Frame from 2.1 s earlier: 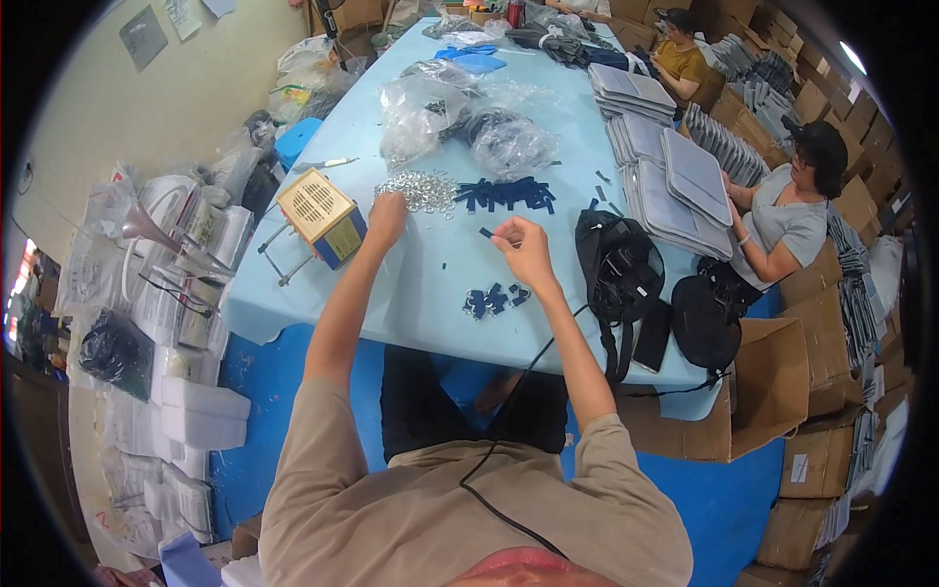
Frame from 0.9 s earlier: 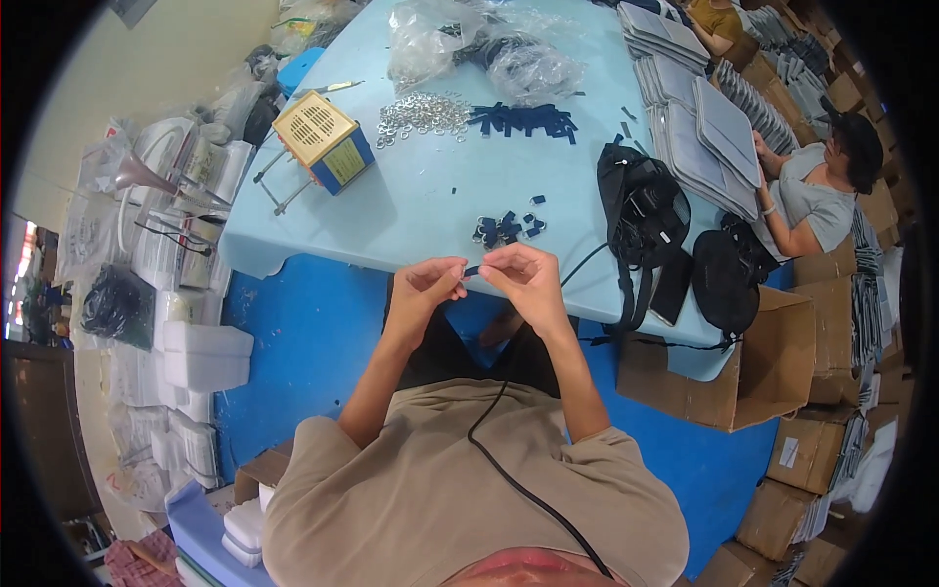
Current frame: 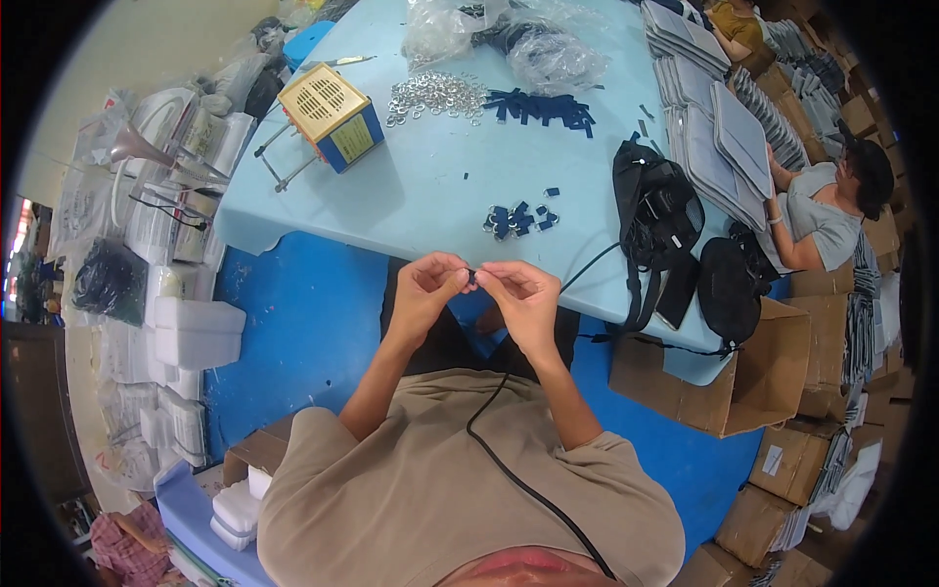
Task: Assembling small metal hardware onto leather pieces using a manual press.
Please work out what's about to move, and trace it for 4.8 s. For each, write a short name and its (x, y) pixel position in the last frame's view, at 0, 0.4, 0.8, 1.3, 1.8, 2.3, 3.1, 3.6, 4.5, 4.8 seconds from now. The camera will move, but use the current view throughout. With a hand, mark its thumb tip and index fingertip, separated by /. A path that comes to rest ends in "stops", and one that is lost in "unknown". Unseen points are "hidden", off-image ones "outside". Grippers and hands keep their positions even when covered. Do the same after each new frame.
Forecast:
short navy strap: (471, 276) (471, 283) (476, 283) (471, 289) (270, 176) (276, 170) (278, 170) (271, 197) (449, 300) (501, 251)
small silver metal ring: hidden hidden hidden hidden hidden hidden hidden hidden (436, 299) (493, 252)
left hand: (467, 273)/(468, 266) (463, 284)/(467, 272) (469, 287)/(469, 277) (458, 292)/(459, 282) (266, 180)/(254, 180) (272, 173)/(263, 173) (275, 174)/(261, 172) (268, 202)/(253, 200) (441, 304)/(423, 294) (449, 216)/(443, 202)
right hand: (481, 276)/(484, 266) (477, 293)/(479, 278) (482, 295)/(484, 278) (482, 296)/(484, 283) (491, 293)/(489, 287) (488, 298)/(486, 291) (488, 299)/(485, 292) (479, 297)/(477, 290) (458, 302)/(463, 289) (511, 251)/(514, 246)

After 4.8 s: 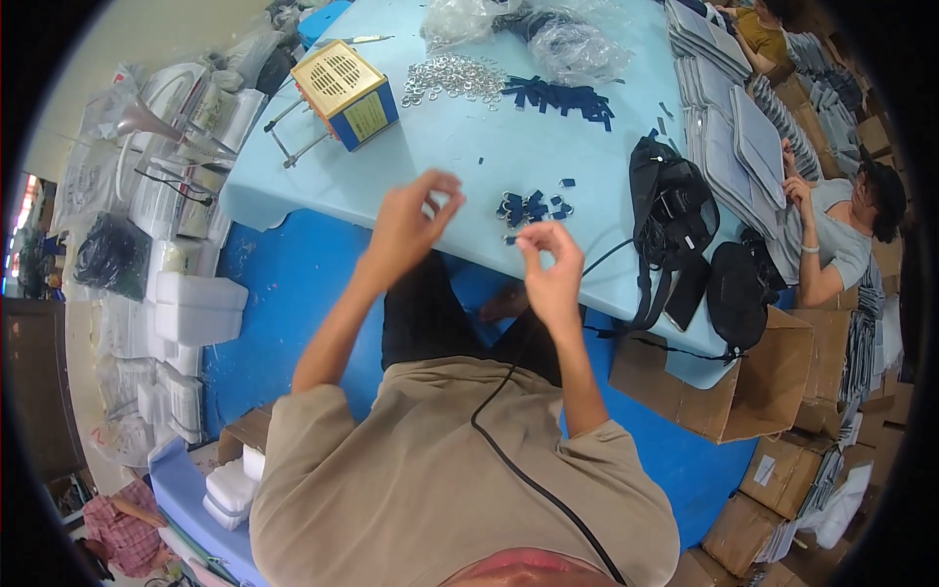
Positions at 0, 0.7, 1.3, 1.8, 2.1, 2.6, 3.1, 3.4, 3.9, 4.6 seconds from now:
short navy strap: hidden hidden hidden (483, 210) (479, 248) (471, 267) (480, 267) (480, 277) (470, 271) (283, 148)
small silver metal ring: hidden hidden hidden (466, 215) (469, 249) (478, 265) hidden hidden hidden hidden
left hand: (462, 200)/(456, 185) (440, 98)/(442, 99) (446, 160)/(451, 154) (459, 217)/(462, 208) (459, 246)/(465, 235) (466, 268)/(477, 254) (473, 271)/(474, 259) (475, 280)/(476, 270) (462, 275)/(462, 269) (277, 150)/(269, 150)
right hand: (523, 239)/(526, 235) (546, 138)/(550, 129) (536, 104)/(530, 99) (503, 207)/(497, 204) (493, 243)/(488, 238) (484, 261)/(486, 255) (487, 278)/(486, 265) (488, 285)/(487, 275) (480, 281)/(479, 273) (481, 291)/(476, 285)

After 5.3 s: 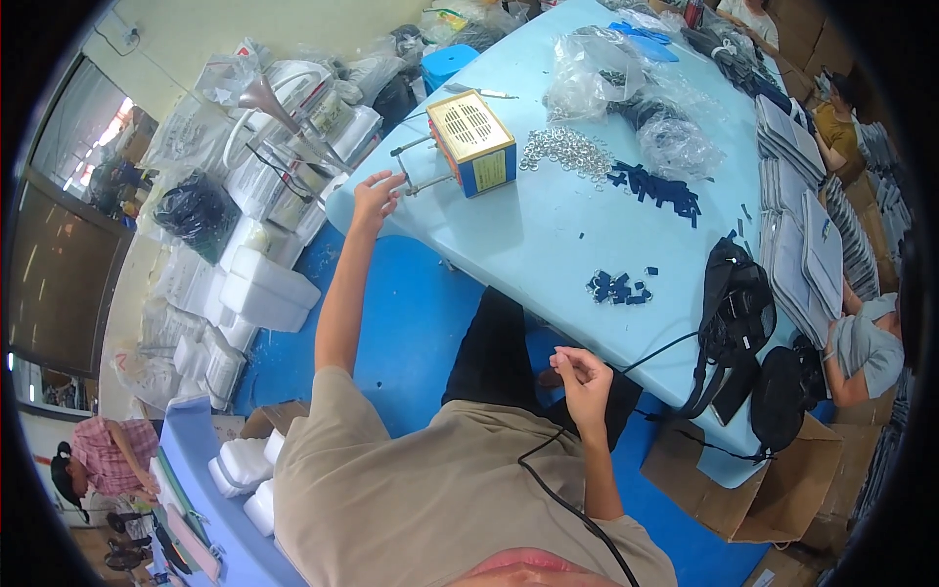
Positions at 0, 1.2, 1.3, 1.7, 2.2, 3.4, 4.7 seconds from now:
short navy strap: (405, 176) (462, 263) (487, 289) (548, 322) (615, 300) hidden hidden
small silver metal ring: hidden hidden (478, 283) (540, 321) hidden hidden hidden
short navy strap: hidden hidden hidden hidden hidden (589, 216) (558, 321)
left hand: (403, 177)/(391, 174) (454, 259)/(438, 250) (484, 288)/(467, 275) (542, 325)/(527, 311) (595, 264)/(592, 251) (582, 208)/(581, 206) (553, 315)/(554, 309)

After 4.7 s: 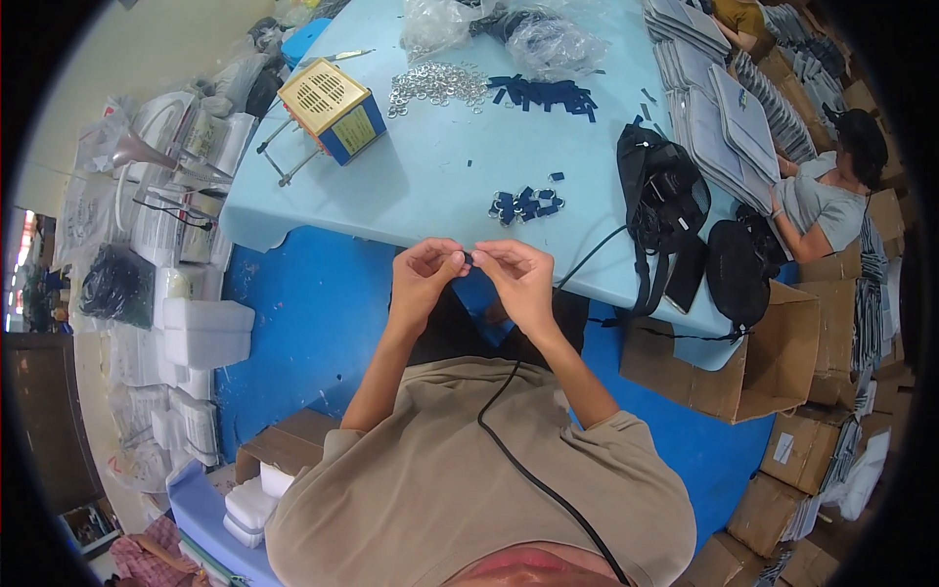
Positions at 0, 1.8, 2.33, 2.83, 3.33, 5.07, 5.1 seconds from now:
short navy strap: (468, 258) (237, 167) (273, 168) (275, 162) (280, 166) (481, 285) (480, 284)
left hand: (460, 254)/(460, 247) (237, 176)/(231, 173) (263, 172)/(255, 170) (271, 165)/(265, 166) (275, 169)/(267, 167) (473, 288)/(457, 254) (472, 289)/(456, 255)
right hand: (476, 258)/(476, 246) (461, 562)/(461, 569) (473, 344)/(470, 358) (476, 336)/(478, 342) (487, 334)/(491, 339) (487, 290)/(504, 265) (487, 290)/(504, 266)

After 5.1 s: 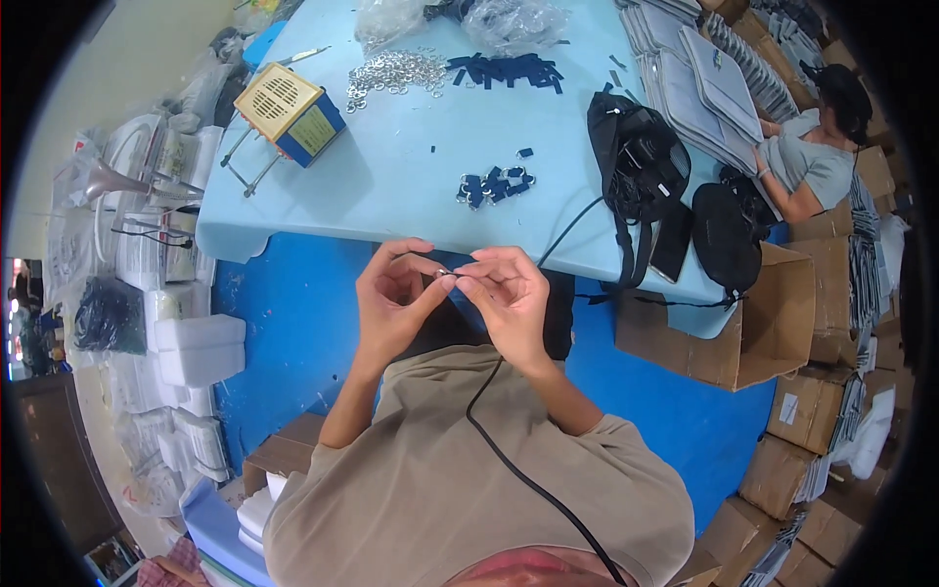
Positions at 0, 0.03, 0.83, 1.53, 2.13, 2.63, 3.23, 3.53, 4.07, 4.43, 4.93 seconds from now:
short navy strap: (455, 274) (454, 274) (524, 156) hidden hidden hidden hidden hidden hidden hidden hidden
small silver metal ring: (443, 271) (442, 271) (518, 158) hidden hidden hidden hidden hidden hidden hidden hidden
short navy strap: hidden hidden hidden hidden (486, 121) (456, 225) (457, 246) (448, 253) (455, 259) (460, 260) (412, 241)
small silver metal ring: hidden hidden hidden hidden hidden (449, 222) (453, 246) (458, 252) (448, 254) hidden hidden
left hand: (447, 279)/(428, 246) (446, 280)/(427, 247) (387, 110)/(388, 106) (389, 121)/(394, 118) (404, 141)/(399, 133) (444, 222)/(446, 218) (444, 248)/(453, 239) (448, 256)/(456, 243) (450, 259)/(450, 248) (452, 267)/(455, 255) (405, 245)/(398, 232)
right hand: (462, 279)/(477, 252) (462, 279)/(477, 253) (516, 168)/(523, 148) (499, 90)/(494, 82) (492, 124)/(492, 120) (466, 223)/(457, 215) (468, 243)/(466, 236) (463, 248)/(465, 243) (464, 267)/(464, 256) (467, 270)/(465, 258) (474, 267)/(475, 255)

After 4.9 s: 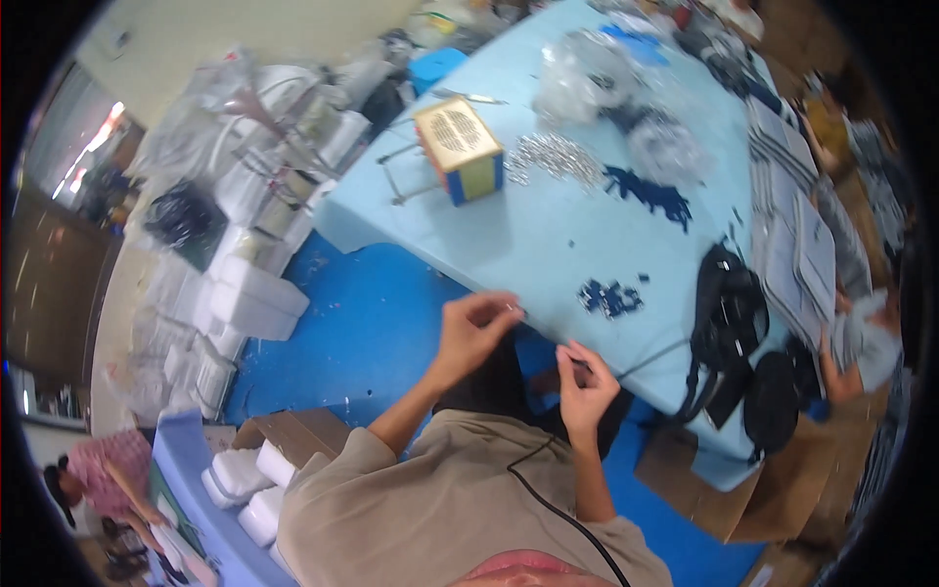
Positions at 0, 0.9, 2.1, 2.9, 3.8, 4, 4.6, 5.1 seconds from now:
short navy strap: (522, 311) (384, 175) (384, 185) (492, 295) (539, 320) (558, 314) (604, 290) (633, 274)
small silver metal ring: hidden hidden hidden (486, 290) (539, 319) (560, 313) hidden hidden
left hand: (516, 313)/(513, 299) (381, 175)/(372, 174) (380, 184)/(366, 180) (490, 297)/(467, 275) (539, 319)/(527, 312) (557, 315)/(545, 300) (518, 191)/(520, 191) (515, 185)/(516, 187)
right hand: (564, 354)/(568, 344) (559, 359)/(556, 357) (561, 359)/(558, 356) (522, 309)/(526, 294) (558, 323)/(567, 311) (575, 318)/(583, 312) (629, 240)/(638, 227) (632, 190)/(631, 186)

